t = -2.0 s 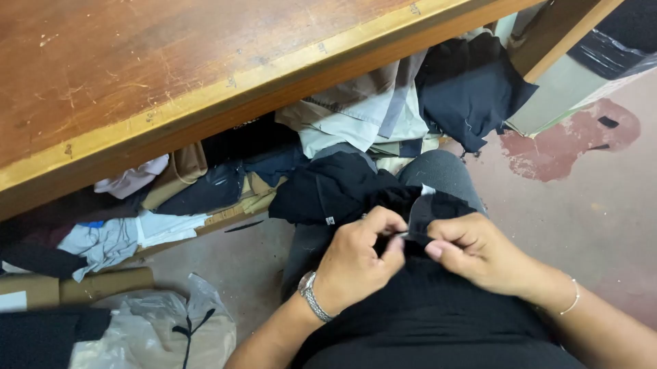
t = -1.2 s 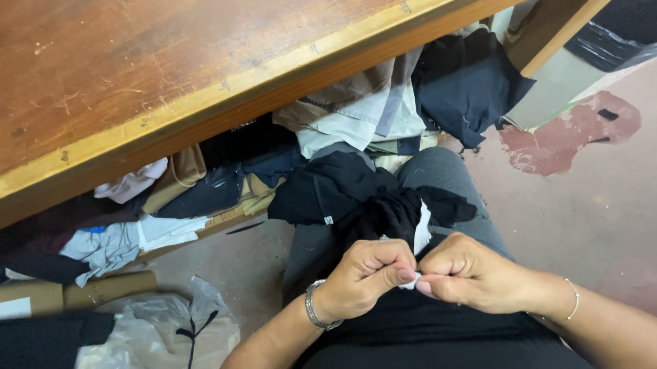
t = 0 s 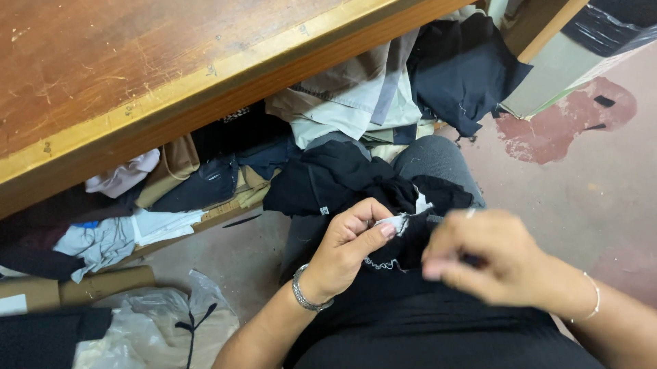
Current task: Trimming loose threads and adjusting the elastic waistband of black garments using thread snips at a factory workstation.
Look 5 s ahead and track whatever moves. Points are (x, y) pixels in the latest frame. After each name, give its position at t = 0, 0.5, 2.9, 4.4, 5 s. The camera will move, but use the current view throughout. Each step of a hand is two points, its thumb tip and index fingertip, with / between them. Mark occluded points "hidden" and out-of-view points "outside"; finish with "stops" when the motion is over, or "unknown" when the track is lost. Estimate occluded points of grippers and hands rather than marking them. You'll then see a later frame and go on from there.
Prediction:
black garment with white elastic waistband: (395, 203) (386, 203) (381, 193) stops
orange thread snips: hidden hidden (505, 45) (448, 221) (429, 237)
left hand: (392, 225)/(393, 233) (417, 256)/(396, 241) (388, 208)/(403, 208) (399, 219)/(403, 228) (400, 215)/(405, 228)
right hand: (427, 271)/(435, 267) (415, 209)/(413, 212) (526, 35)/(488, 40) (437, 241)/(438, 219) (420, 254)/(425, 234)

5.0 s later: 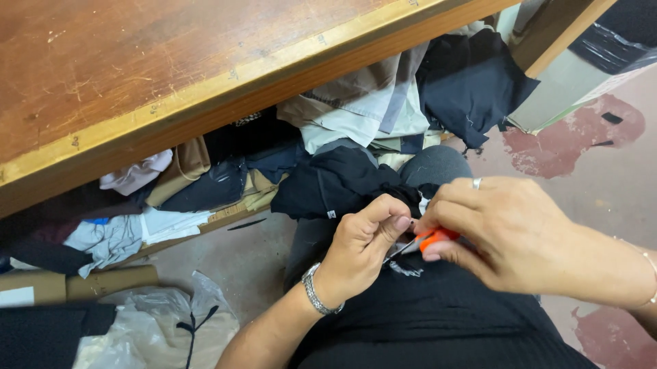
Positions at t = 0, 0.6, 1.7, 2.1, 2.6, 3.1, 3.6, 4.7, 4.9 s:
black garment with white elastic waistband: (390, 193) (389, 184) (389, 216) (374, 222) (380, 197) (384, 200) (379, 197) stops
orange thread snips: (433, 239) (461, 197) outside (536, 280) (473, 224) (468, 229) (476, 225) (446, 242) (448, 241)
left hand: (405, 217)/(410, 230) (413, 200)/(434, 189) (372, 172)/(384, 174) (364, 186)/(392, 183) (359, 228)/(379, 209) (373, 212)/(386, 210) (417, 239)/(409, 232) (415, 223)/(420, 219) (415, 224)/(419, 220)
right hand: (424, 254)/(429, 236) (428, 199)/(439, 184) (656, 345)/(628, 348) outside (428, 233)/(423, 232) (430, 242)/(426, 239) (441, 240)/(428, 226) (439, 250)/(433, 255) (441, 249)/(431, 248)

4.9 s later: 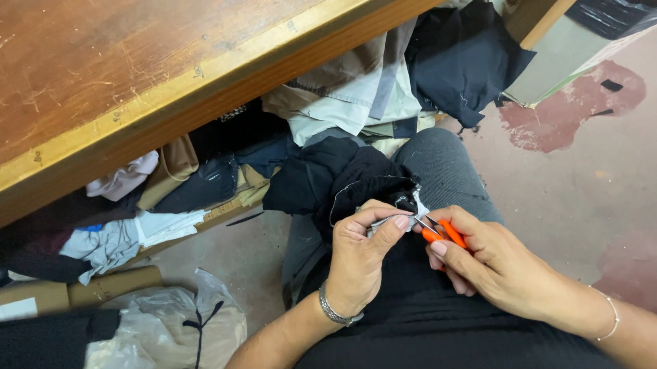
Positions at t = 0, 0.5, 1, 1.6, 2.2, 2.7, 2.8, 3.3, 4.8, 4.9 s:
orange thread snips: (441, 235) (442, 235) (437, 234) (437, 236) (435, 237) (437, 236) (436, 236) (434, 237) (450, 253) (473, 254)
left hand: (406, 220)/(411, 216) (409, 217)/(412, 219) (406, 214)/(409, 225) (407, 215)/(409, 225) (407, 216)/(408, 224) (407, 218)/(406, 224) (407, 217)/(407, 224) (409, 218)/(409, 226) (418, 238)/(414, 236) (418, 234)/(415, 232)
right hand: (435, 244)/(425, 242) (436, 244)/(426, 246) (430, 243)/(424, 249) (431, 245)/(421, 248) (427, 244)/(420, 252) (429, 244)/(417, 245) (429, 244)/(416, 243) (426, 243)/(422, 256) (447, 253)/(436, 257) (472, 256)/(453, 254)

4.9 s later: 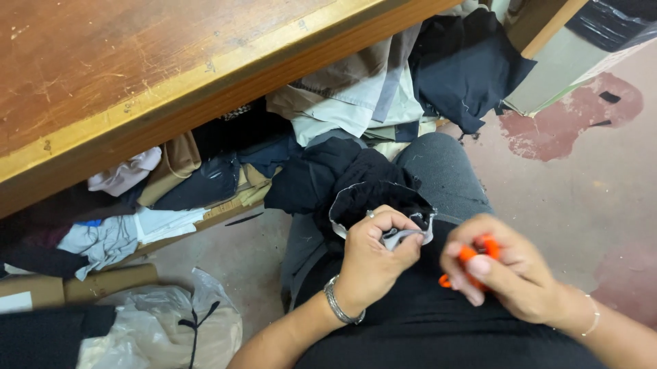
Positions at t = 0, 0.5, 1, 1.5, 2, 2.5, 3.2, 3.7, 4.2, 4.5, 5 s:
black garment with white elastic waistband: (374, 195) (370, 193) (370, 196) (368, 193) (368, 195) (381, 190) (383, 187) (387, 197) (383, 192) (440, 194) (415, 200)
orange thread snips: (475, 254) (452, 240) (455, 247) (462, 230) (489, 227) (552, 213) (591, 196) (595, 168) (529, 219) outside outside
left hand: (420, 235)/(416, 233) (417, 231)/(420, 228) (425, 242)/(423, 237) (422, 233)/(417, 230) (419, 232)/(405, 225) (457, 225)/(448, 204) (450, 240)/(436, 219) (437, 237)/(415, 243) (437, 238)/(424, 228) (401, 234)/(389, 230) (379, 258)/(341, 255)
right hand: (474, 256)/(455, 254) (419, 237)/(429, 230) (422, 231)/(433, 225) (444, 226)/(448, 224) (464, 228)/(473, 227) (491, 218)/(533, 233) (511, 191)/(555, 214) (528, 160)/(562, 181) (467, 239)/(513, 234) outside (576, 142)/(634, 178)

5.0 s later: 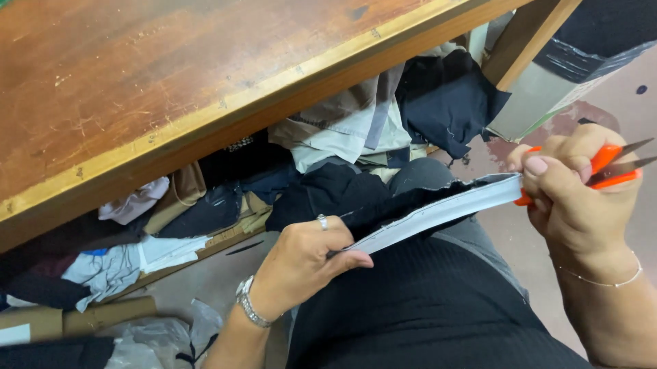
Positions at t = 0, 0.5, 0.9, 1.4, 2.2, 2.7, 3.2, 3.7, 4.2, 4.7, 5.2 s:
black garment with white elastic waistband: (400, 210) (362, 211) (365, 207) (398, 209) (369, 211) (367, 207) (376, 206) (396, 216) (404, 216) (425, 216) (385, 219)
orange thread snips: (601, 169) (519, 212) (515, 198) (585, 167) (554, 214) (529, 188) (466, 245) (472, 232) (498, 206) (578, 164) (552, 201)
left hand: (372, 264)/(338, 263) (449, 233)/(426, 232) (428, 239)/(406, 247) (403, 242)/(390, 244) (471, 243)/(450, 235) (439, 229)/(420, 240) (428, 236)/(411, 241) (397, 239)/(385, 249) (387, 239)/(373, 247) (370, 265)/(360, 269) (330, 255)/(320, 252)
right hand: (530, 156)/(577, 183) (454, 207)/(497, 225) (461, 190)/(499, 208) (521, 152)/(563, 178) (483, 209)/(531, 227) (474, 188)/(509, 199) (438, 242)/(438, 233) (448, 220)/(462, 226) (477, 190)/(484, 201) (555, 146)/(562, 153) (515, 194)/(522, 202)

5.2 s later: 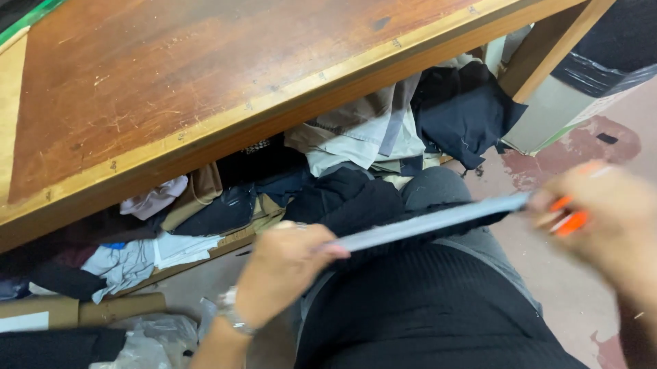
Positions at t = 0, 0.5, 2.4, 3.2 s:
black garment with white elastic waistband: (400, 223) (380, 225) (380, 221) (389, 222)
orange thread snips: (570, 213) (504, 238) (612, 190) (481, 252)
left hand: (346, 255)/(336, 252) (417, 272)/(417, 239) (399, 271)/(402, 231) (402, 252)/(412, 249)
right hand: (532, 204)/(539, 213) (478, 217)/(486, 228) (551, 199)/(522, 180) (436, 246)/(433, 241)

